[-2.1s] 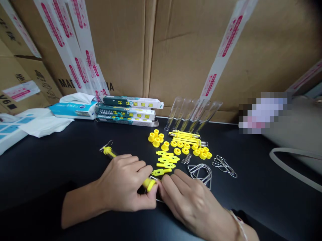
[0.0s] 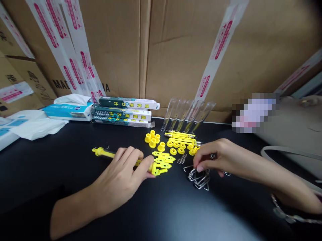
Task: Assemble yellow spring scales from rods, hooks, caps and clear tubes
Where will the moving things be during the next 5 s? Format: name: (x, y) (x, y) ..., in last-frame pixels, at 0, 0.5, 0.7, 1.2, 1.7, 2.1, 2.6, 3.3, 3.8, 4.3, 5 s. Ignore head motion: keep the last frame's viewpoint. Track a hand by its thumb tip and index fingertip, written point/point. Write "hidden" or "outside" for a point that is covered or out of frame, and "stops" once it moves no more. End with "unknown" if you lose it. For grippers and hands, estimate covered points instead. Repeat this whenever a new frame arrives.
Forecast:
tall yellow cap: (152, 169) (157, 165) (159, 170) (166, 160) (170, 159) (172, 169) (199, 156) (201, 166) (202, 161) (196, 140) (145, 152)
clear plastic tube: (126, 159) (117, 157) (118, 158) (127, 160) (134, 157) (138, 163) (128, 159) (129, 162) (129, 161) (130, 161) hidden
metal S-hook: (100, 149) (88, 161) (91, 161) (85, 160) (82, 157) (87, 158) (70, 154) (71, 153) (70, 154) (70, 152) hidden
yellow ring cap: (99, 152) (95, 154) (96, 155) (93, 157) (91, 158) (95, 159) (95, 161) (100, 160) (100, 161) (101, 159) hidden
yellow rod with spring: (111, 155) (109, 156) (110, 158) (106, 158) (105, 158) (107, 160) (86, 161) (91, 160) (90, 160) (91, 158) (110, 142)
flat yellow connector: (138, 163) (146, 162) (149, 161) (156, 161) (143, 157) (146, 164) hidden hidden hidden hidden hidden
left hand: (149, 167)/(151, 163) (144, 165)/(158, 152) (148, 170)/(157, 158) (141, 161)/(154, 150) (135, 161)/(158, 154) (143, 165)/(163, 161) (136, 161)/(155, 151) (136, 164)/(154, 154) (136, 164)/(154, 155) (139, 164)/(154, 155) unknown
right hand: (196, 166)/(197, 172) (174, 162)/(172, 157) (153, 176)/(152, 171) (164, 165)/(159, 156) (164, 160)/(157, 155) (157, 169)/(156, 169) (189, 157)/(190, 159) (187, 168)/(191, 170) (185, 163)/(192, 167) (183, 145)/(181, 141) (146, 153)/(141, 146)

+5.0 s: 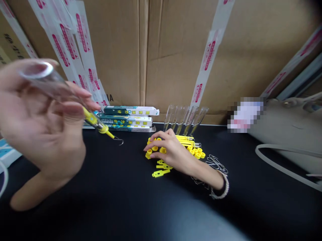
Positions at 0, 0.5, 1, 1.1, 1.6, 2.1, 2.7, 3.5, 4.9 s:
clear plastic tube: hidden hidden (139, 142) (139, 144) (140, 182) (143, 178) (140, 192) (147, 195) (156, 119)
yellow ring cap: hidden hidden (168, 156) (169, 161) hidden hidden (160, 214) (163, 214) hidden
yellow rod with spring: (120, 146) (134, 132) (165, 155) (160, 156) (148, 187) (150, 184) (148, 203) (152, 203) hidden
right hand: (149, 155)/(145, 149) (133, 140)/(128, 144) (164, 158)/(169, 175) (162, 158)/(171, 181) (155, 180)/(162, 214) (156, 180)/(168, 220) (145, 237)/(159, 239) (153, 219)/(163, 219) unknown

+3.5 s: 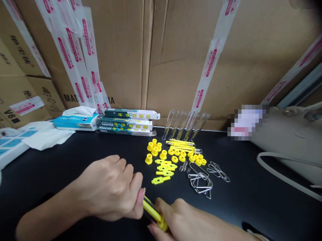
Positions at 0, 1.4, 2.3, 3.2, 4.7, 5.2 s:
clear plastic tube: (146, 204) (157, 123) (165, 125) (171, 122) (163, 123) (164, 124)
yellow ring cap: (163, 224) hidden (168, 225) (169, 211) hidden (179, 173)
yellow rod with spring: (152, 212) hidden (141, 219) (147, 205) (152, 202) (165, 174)
flat yellow connector: hidden hidden (104, 214) (115, 198) (121, 213) (136, 202)
left hand: (138, 183)/(127, 190) (163, 123)/(162, 100) (169, 133)/(167, 113) (168, 142)/(168, 141) (162, 138)/(160, 128) (164, 178)/(164, 186)

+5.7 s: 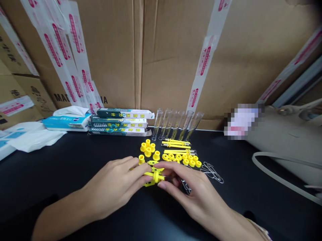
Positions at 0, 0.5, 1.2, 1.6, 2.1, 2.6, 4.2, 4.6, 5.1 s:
metal S-hook: (169, 178) (158, 174) (150, 191) (147, 194) (151, 207) (154, 218) (214, 170) (207, 172) hidden
yellow ring cap: (157, 176) (145, 173) (148, 182) (149, 188) (153, 202) (151, 232) (148, 192) (149, 196) (151, 185)
yellow rod with spring: (148, 174) hidden hidden hidden hidden hidden (143, 190) (145, 195) (139, 189)
flat yellow connector: hidden hidden (108, 175) (107, 178) (108, 185) (96, 197) (97, 185) stops
left hand: (147, 176)/(149, 178) (145, 183)/(148, 170) (139, 189)/(145, 180) (153, 196)/(141, 197) (163, 228)/(146, 208) outside/(142, 235) (149, 192)/(153, 194) (149, 198)/(155, 199) (143, 189)/(148, 191)
right hand: (160, 184)/(154, 167) (163, 171)/(162, 164) (144, 208)/(153, 198) (145, 196)/(153, 208) (151, 184)/(160, 206) (153, 196)/(163, 221) (218, 165)/(221, 170) (199, 179)/(198, 172) (154, 189)/(150, 187)

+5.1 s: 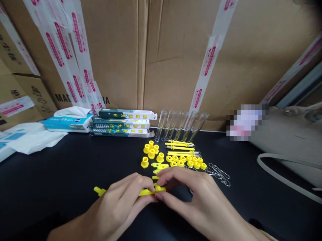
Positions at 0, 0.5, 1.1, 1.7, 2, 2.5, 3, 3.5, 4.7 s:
yellow ring cap: (158, 189) (191, 162) (188, 162) (189, 163) (187, 163) (185, 171) (182, 170) hidden hidden
yellow rod with spring: (145, 193) (147, 192) (157, 194) (158, 196) (159, 199) (158, 198) (149, 183) (140, 171) (143, 187)
flat yellow connector: (100, 191) (100, 190) (101, 190) (102, 190) (103, 187) (105, 185) (126, 174) (174, 167) (163, 186)
left hand: (149, 194)/(154, 196) (147, 192)/(152, 198) (150, 193)/(154, 204) (150, 195)/(155, 206) (151, 197)/(155, 207) (150, 196)/(155, 206) outside (143, 171)/(141, 154) (151, 187)/(153, 192)
right hand: (160, 193)/(157, 191) (193, 155)/(184, 154) (189, 161)/(180, 162) (190, 159)/(183, 163) (189, 160)/(181, 159) (189, 166)/(177, 163) (159, 205)/(148, 162) (168, 170)/(169, 166) (164, 190)/(162, 188)

